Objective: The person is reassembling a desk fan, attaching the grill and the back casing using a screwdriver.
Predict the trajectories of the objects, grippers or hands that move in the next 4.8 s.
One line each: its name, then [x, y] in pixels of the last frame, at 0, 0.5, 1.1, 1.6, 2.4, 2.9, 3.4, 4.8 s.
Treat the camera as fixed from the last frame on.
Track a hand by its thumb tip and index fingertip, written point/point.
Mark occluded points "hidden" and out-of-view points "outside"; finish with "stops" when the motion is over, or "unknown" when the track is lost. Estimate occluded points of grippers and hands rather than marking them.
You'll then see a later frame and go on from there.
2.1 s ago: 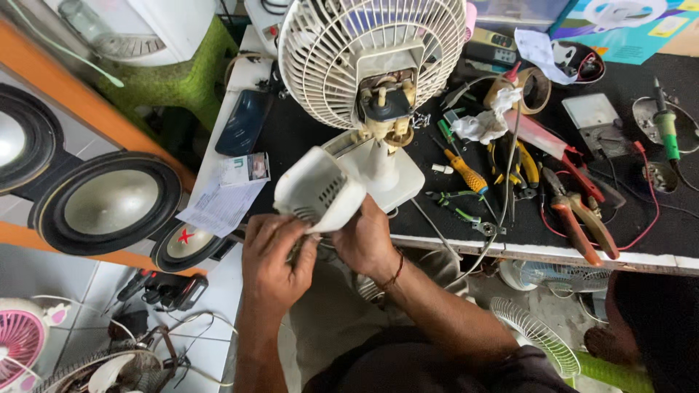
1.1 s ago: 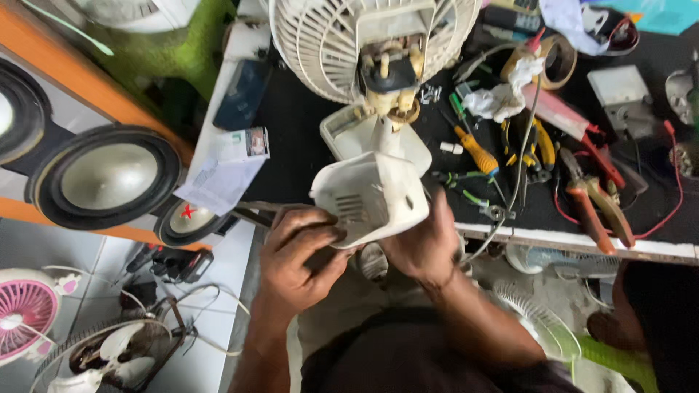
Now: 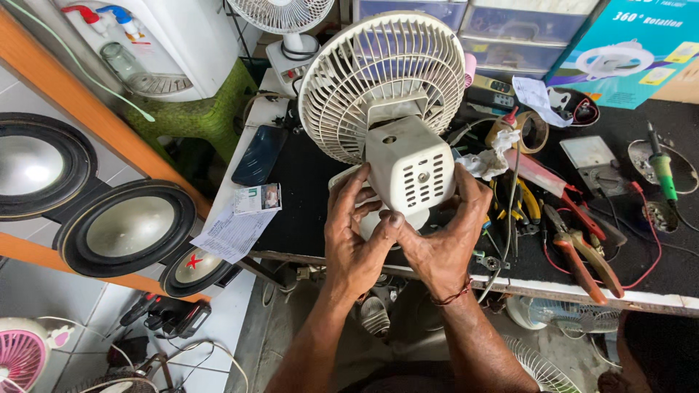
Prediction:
white desk fan: [384, 107] [384, 107] [384, 107] [403, 98] [404, 97] [389, 70] [393, 61] [403, 69]
white vented back casing: [408, 166] [407, 162] [403, 164] [401, 161] [397, 160] [385, 135] [382, 126] [368, 105]
left hand: [403, 216]/[367, 166] [395, 202]/[366, 157] [391, 208]/[363, 165] [392, 200]/[365, 158] [349, 206]/[315, 167] [390, 179]/[377, 102] [374, 156]/[371, 88] [371, 139]/[360, 70]
right hand: [388, 217]/[461, 165] [387, 203]/[453, 170] [383, 205]/[441, 176] [386, 199]/[442, 175] [362, 193]/[436, 159] [365, 173]/[424, 138] [372, 193]/[419, 151] [366, 188]/[383, 157]

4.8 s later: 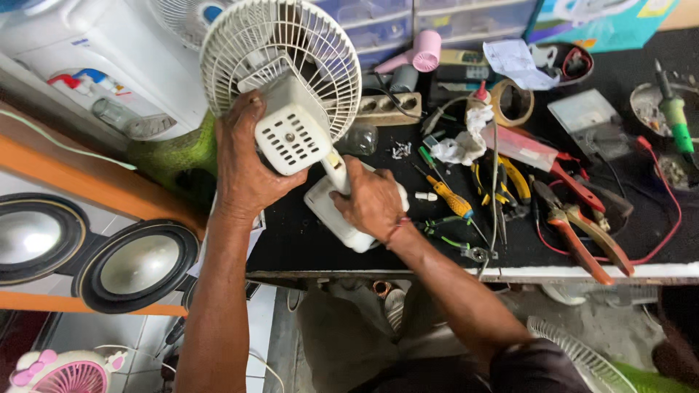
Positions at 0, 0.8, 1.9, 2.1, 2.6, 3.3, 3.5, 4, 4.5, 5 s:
white desk fan: [300, 93] [325, 213] [357, 285] [356, 277] [363, 265] [361, 272] [361, 270] [360, 271] [353, 274] [350, 277]
white vented back casing: [291, 129] [268, 183] [331, 241] [328, 240] [328, 239] [330, 241] stops
yellow screwdriver with blue cap: [449, 196] [449, 196] [449, 196] [449, 196] [449, 196] [449, 196] [449, 196] [448, 190] [424, 183] [338, 209]
left hand: [310, 158]/[263, 101] [301, 205]/[217, 163] [348, 275]/[302, 218] [350, 274]/[303, 219] [348, 269]/[301, 221] [351, 278]/[298, 226] [349, 276]/[303, 227] stops
right hand: [334, 198]/[346, 164] [349, 251]/[360, 220] [374, 317]/[377, 276] [380, 326]/[384, 282] [391, 268]/[384, 245] [361, 257]/[352, 229] [391, 243]/[384, 217] [461, 210]/[465, 189] [452, 178]/[458, 161] [345, 212]/[352, 184]

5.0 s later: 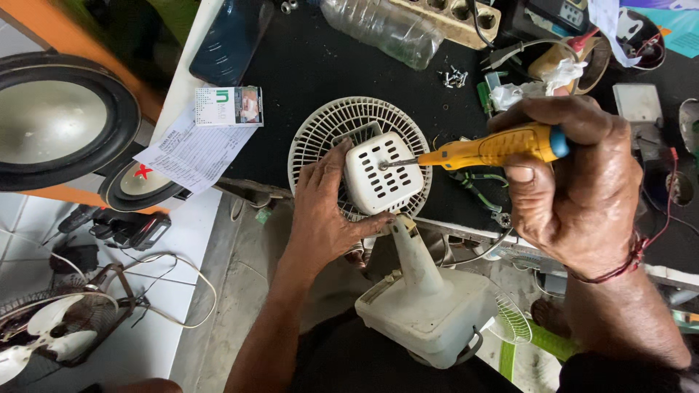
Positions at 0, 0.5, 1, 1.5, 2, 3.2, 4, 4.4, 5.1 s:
white vented back casing: [383, 172] [383, 173] [382, 173] [384, 173] [384, 173] [384, 171] [382, 174] [382, 175] [393, 187]
yellow screwdriver with blue cap: [491, 150] [481, 154] [441, 169] [445, 145] [449, 150] [445, 161] [437, 166] [426, 161] [413, 159]
left hand: [392, 218]/[346, 142] [393, 220]/[345, 143] [393, 217]/[346, 143] [394, 220]/[347, 144] [392, 219]/[347, 143] [393, 217]/[348, 145] [392, 223]/[345, 145] [377, 193]/[369, 156] [385, 169]/[395, 160]
right hand: [515, 159]/[538, 117] [507, 166]/[525, 118] [440, 201]/[454, 138] [441, 168]/[446, 97] [452, 173]/[457, 75] [436, 189]/[445, 99] [431, 189]/[438, 117] [406, 190]/[418, 117] [416, 172]/[406, 125]

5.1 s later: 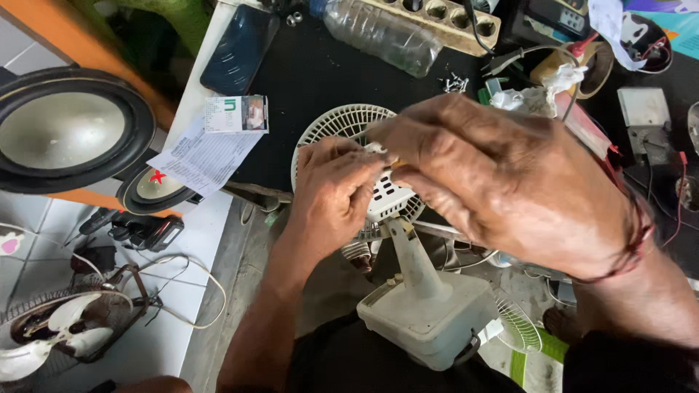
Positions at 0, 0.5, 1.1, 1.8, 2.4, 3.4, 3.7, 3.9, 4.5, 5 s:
white vented back casing: [386, 188] [385, 184] [382, 179] [382, 181] [380, 187] [373, 179] [371, 179] [368, 184] [377, 181] [378, 183]
yellow screwdriver with blue cap: [393, 160] [398, 172] [423, 161] [428, 161] [418, 173] [419, 162] [414, 159] [408, 174] [419, 170] [410, 171]
left hand: [377, 170]/[387, 163] [367, 178]/[373, 165] [390, 203]/[376, 140] [394, 214]/[375, 141] [395, 222]/[375, 145] [392, 211]/[353, 142] [388, 214]/[358, 142] [388, 217]/[356, 148] [395, 225]/[357, 149] [392, 229]/[356, 145]
right hand: [398, 173]/[383, 129] [434, 166]/[365, 155] [416, 177]/[416, 124] [416, 180]/[419, 125] [412, 189]/[412, 142] [411, 178]/[390, 127] [405, 176]/[387, 120] [403, 186]/[387, 138] [433, 192]/[402, 123] [448, 233]/[383, 135]

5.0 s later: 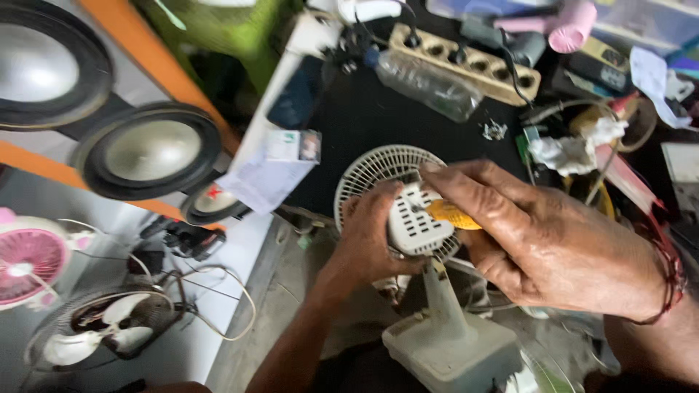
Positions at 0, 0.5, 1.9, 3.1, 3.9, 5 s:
yellow screwdriver with blue cap: [451, 214] [449, 207] [461, 211] [464, 209] [460, 205] [464, 198]
left hand: [427, 264]/[399, 185] [423, 224]/[419, 204] [425, 218]/[416, 209] [423, 219]/[416, 209] [443, 253]/[414, 196] [432, 250]/[398, 185]
right hand: [482, 273]/[431, 183] [444, 231]/[427, 166] [465, 235]/[459, 162] [458, 233]/[456, 163] [438, 229]/[453, 161] [441, 218]/[462, 157]

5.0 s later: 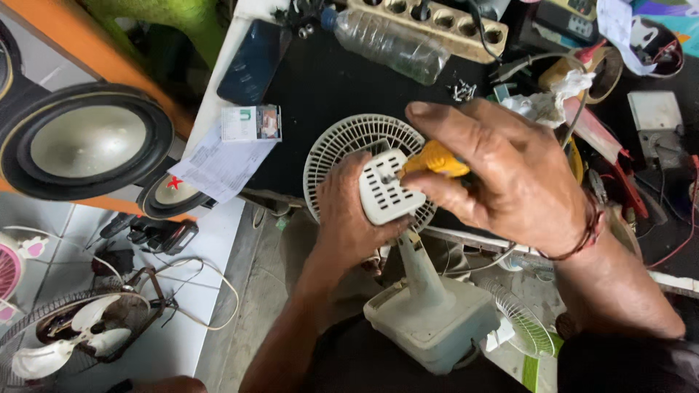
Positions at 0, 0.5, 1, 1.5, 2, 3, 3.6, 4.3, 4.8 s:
yellow screwdriver with blue cap: [433, 162] [432, 158] [427, 167] [430, 156] [585, 146] [557, 202] [542, 203] [452, 214] [432, 214]
left hand: [408, 220]/[367, 155] [411, 220]/[368, 155] [409, 221]/[369, 153] [411, 221]/[373, 155] [406, 228]/[357, 152] [409, 223]/[362, 152] [411, 229]/[362, 158] [384, 235]/[343, 168] [386, 231]/[352, 180]
right hand: [411, 186]/[426, 115] [412, 187]/[434, 100] [408, 199]/[411, 131] [407, 188]/[446, 100] [564, 148]/[663, 94] [558, 201]/[593, 173] [541, 200]/[572, 173] [419, 227]/[426, 183] [400, 245]/[420, 168]

